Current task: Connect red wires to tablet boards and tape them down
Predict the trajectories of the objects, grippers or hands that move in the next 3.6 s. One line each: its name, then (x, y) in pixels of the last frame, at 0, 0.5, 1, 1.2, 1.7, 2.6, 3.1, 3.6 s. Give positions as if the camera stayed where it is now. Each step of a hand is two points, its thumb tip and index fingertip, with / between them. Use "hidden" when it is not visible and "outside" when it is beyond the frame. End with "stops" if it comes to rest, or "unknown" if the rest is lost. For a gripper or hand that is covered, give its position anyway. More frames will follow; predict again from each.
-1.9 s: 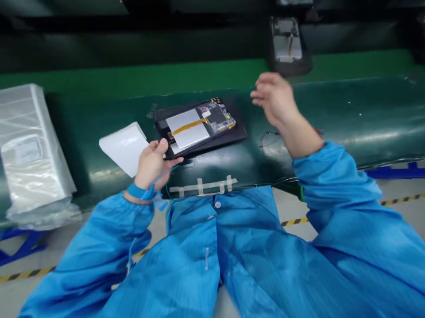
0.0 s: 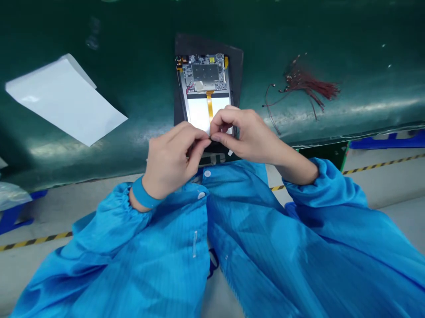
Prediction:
white backing paper sheets: (66, 99) (66, 99) (66, 99) (66, 99) (66, 99) (33, 153) (6, 171) (34, 175)
left hand: (204, 141)/(204, 143) (207, 157)/(216, 150) (210, 155)/(220, 148) (214, 153)/(222, 146) (179, 155)/(178, 137) outside (10, 188)/outside outside/(37, 162)
right hand: (214, 131)/(213, 138) (227, 147)/(225, 148) (224, 146)/(226, 146) (223, 143)/(226, 142) (234, 130)/(228, 129) (72, 137)/(42, 100) outside (58, 159)/outside

